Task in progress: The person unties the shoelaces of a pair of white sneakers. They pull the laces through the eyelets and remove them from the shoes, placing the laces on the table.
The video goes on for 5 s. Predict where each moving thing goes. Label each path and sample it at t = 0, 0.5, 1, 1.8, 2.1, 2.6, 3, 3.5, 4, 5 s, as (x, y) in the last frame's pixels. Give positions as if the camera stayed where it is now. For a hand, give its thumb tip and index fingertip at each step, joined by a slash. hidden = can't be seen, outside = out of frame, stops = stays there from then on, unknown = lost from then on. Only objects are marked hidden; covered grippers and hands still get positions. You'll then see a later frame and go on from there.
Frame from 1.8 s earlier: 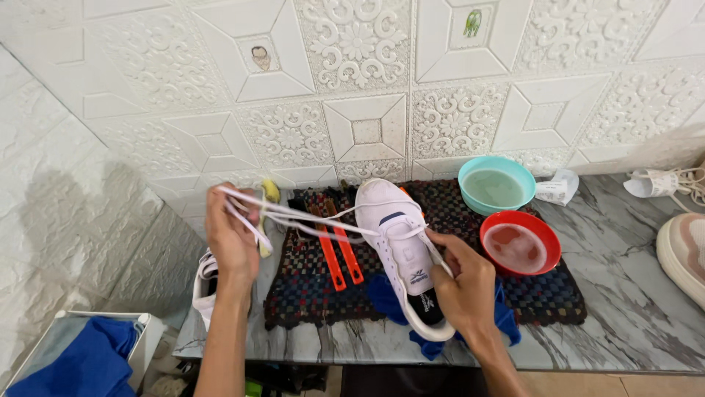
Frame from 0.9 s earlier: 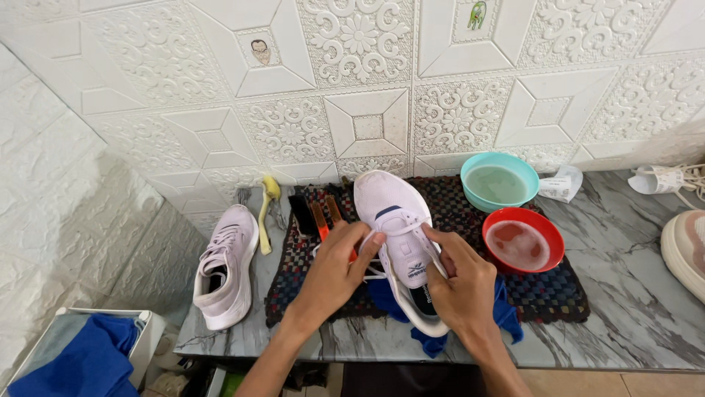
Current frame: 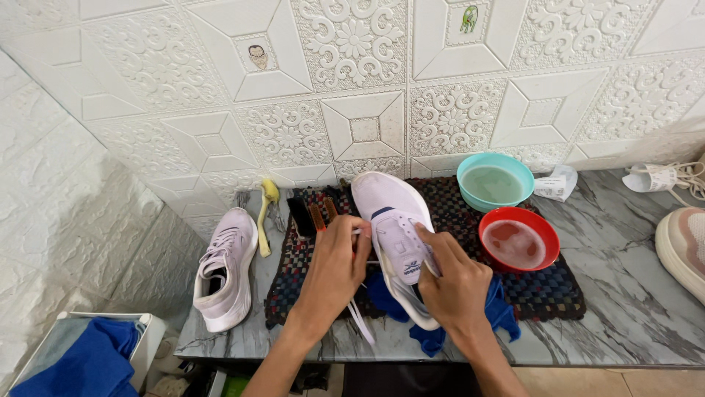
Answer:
pale lilac-white sneaker: (399, 243) (392, 244) (399, 242) (379, 233) (376, 233) (380, 233) (393, 238) (385, 248) (399, 227) (300, 256)
white shoelace: (357, 298) (351, 293) (349, 296) (351, 294) (350, 293) (350, 308) (357, 278) (346, 279) (356, 280) (202, 291)
left hand: (371, 237)/(368, 236) (367, 229)/(334, 253) (373, 229)/(358, 254) (364, 227)/(355, 253) (358, 230)/(342, 252) (371, 238)/(364, 261) (337, 223)/(337, 247) (347, 248)/(340, 256) (361, 276)/(351, 257) (145, 250)/(169, 275)
right hand: (437, 262)/(421, 227) (431, 265)/(416, 232) (435, 258)/(421, 225) (372, 251)/(377, 235) (369, 254)/(371, 238) (373, 253)/(379, 240) (383, 244)/(387, 231) (398, 273)/(411, 228) (405, 281)/(425, 265) (303, 318)/(326, 291)

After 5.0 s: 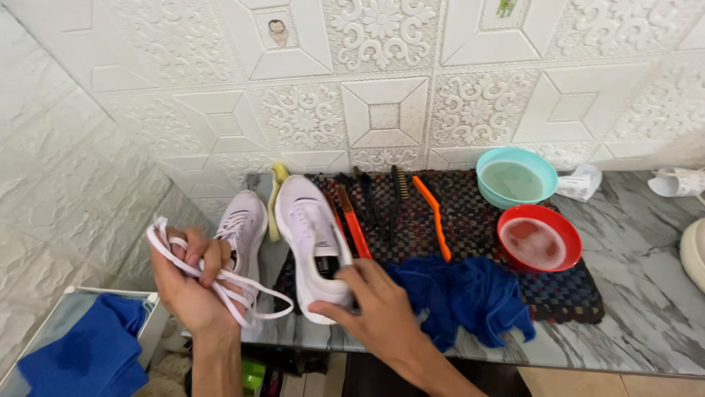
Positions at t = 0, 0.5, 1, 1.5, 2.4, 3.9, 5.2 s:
pale lilac-white sneaker: (313, 245) (243, 263) stops
pale lilac-white sneaker: (242, 237) (242, 237) (242, 237) (242, 237) (234, 249) (369, 207) (403, 218)
white shoelace: (214, 276) (382, 253) (652, 197) (595, 203) stops
white shoelace: (232, 225) (232, 225) (232, 225) (232, 225) (232, 225) (367, 187) (402, 202)
left hand: (159, 232)/(183, 258) (369, 255)/(396, 240) (467, 300)/(476, 278) (408, 293)/(417, 282) (250, 290)/(222, 271) (379, 270)/(350, 258) (410, 254)/(404, 229)
right hand: (316, 308)/(340, 282) (387, 293)/(404, 216) (658, 153)/(642, 157) (576, 165)/(584, 148) (326, 332)/(317, 281) (393, 253)/(404, 243) (417, 238)/(419, 215)

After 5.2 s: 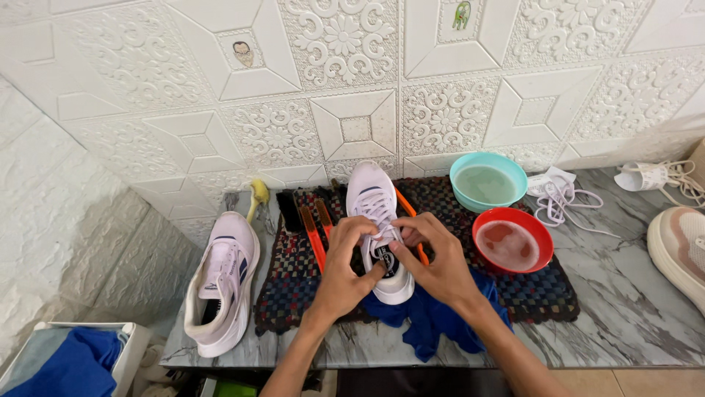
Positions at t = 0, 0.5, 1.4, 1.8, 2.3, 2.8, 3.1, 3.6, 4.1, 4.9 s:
pale lilac-white sneaker: (377, 227) (378, 227) (389, 229) (382, 233) (375, 230) (389, 232) (387, 237) (390, 242) (395, 242) (399, 240)
white shoelace: (374, 212) (384, 226) (406, 238) (381, 222) (366, 232) (381, 233) (382, 239) (392, 248) (389, 249) (392, 239)
left hand: (385, 263)/(378, 238) (375, 259)/(372, 249) (376, 264)/(375, 248) (375, 259)/(368, 251) (318, 212)/(294, 220) (320, 215)/(308, 255) (352, 271)/(354, 257) (393, 289)/(381, 276) (323, 259)/(319, 243) (381, 268)/(371, 249)
right hand: (391, 246)/(392, 224) (414, 217)/(399, 232) (466, 239)/(502, 269) (396, 283)/(419, 235) (403, 257)/(400, 237) (416, 254)/(417, 234) (412, 257)/(411, 239) (416, 268)/(416, 246) (412, 259)/(420, 249) (418, 262)/(399, 249)

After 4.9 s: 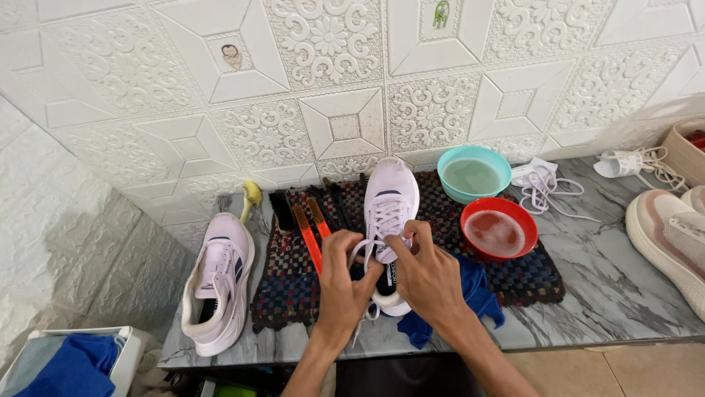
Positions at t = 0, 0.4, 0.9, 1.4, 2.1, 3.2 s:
pale lilac-white sneaker: (390, 227) (387, 229) (393, 233) (382, 225) (369, 224) (393, 221)
white shoelace: (383, 229) (378, 227) (379, 234) (375, 238) (370, 242) (392, 239)
left hand: (374, 257)/(363, 238) (369, 256)/(359, 236) (367, 253)/(349, 221) (351, 235)/(330, 209) (346, 229)/(324, 210) (367, 235)/(356, 213)
right hand: (409, 250)/(390, 238) (394, 250)/(384, 234) (374, 274)/(388, 254) (412, 283)/(427, 283) (411, 346)/(435, 326) (418, 258)/(414, 274)

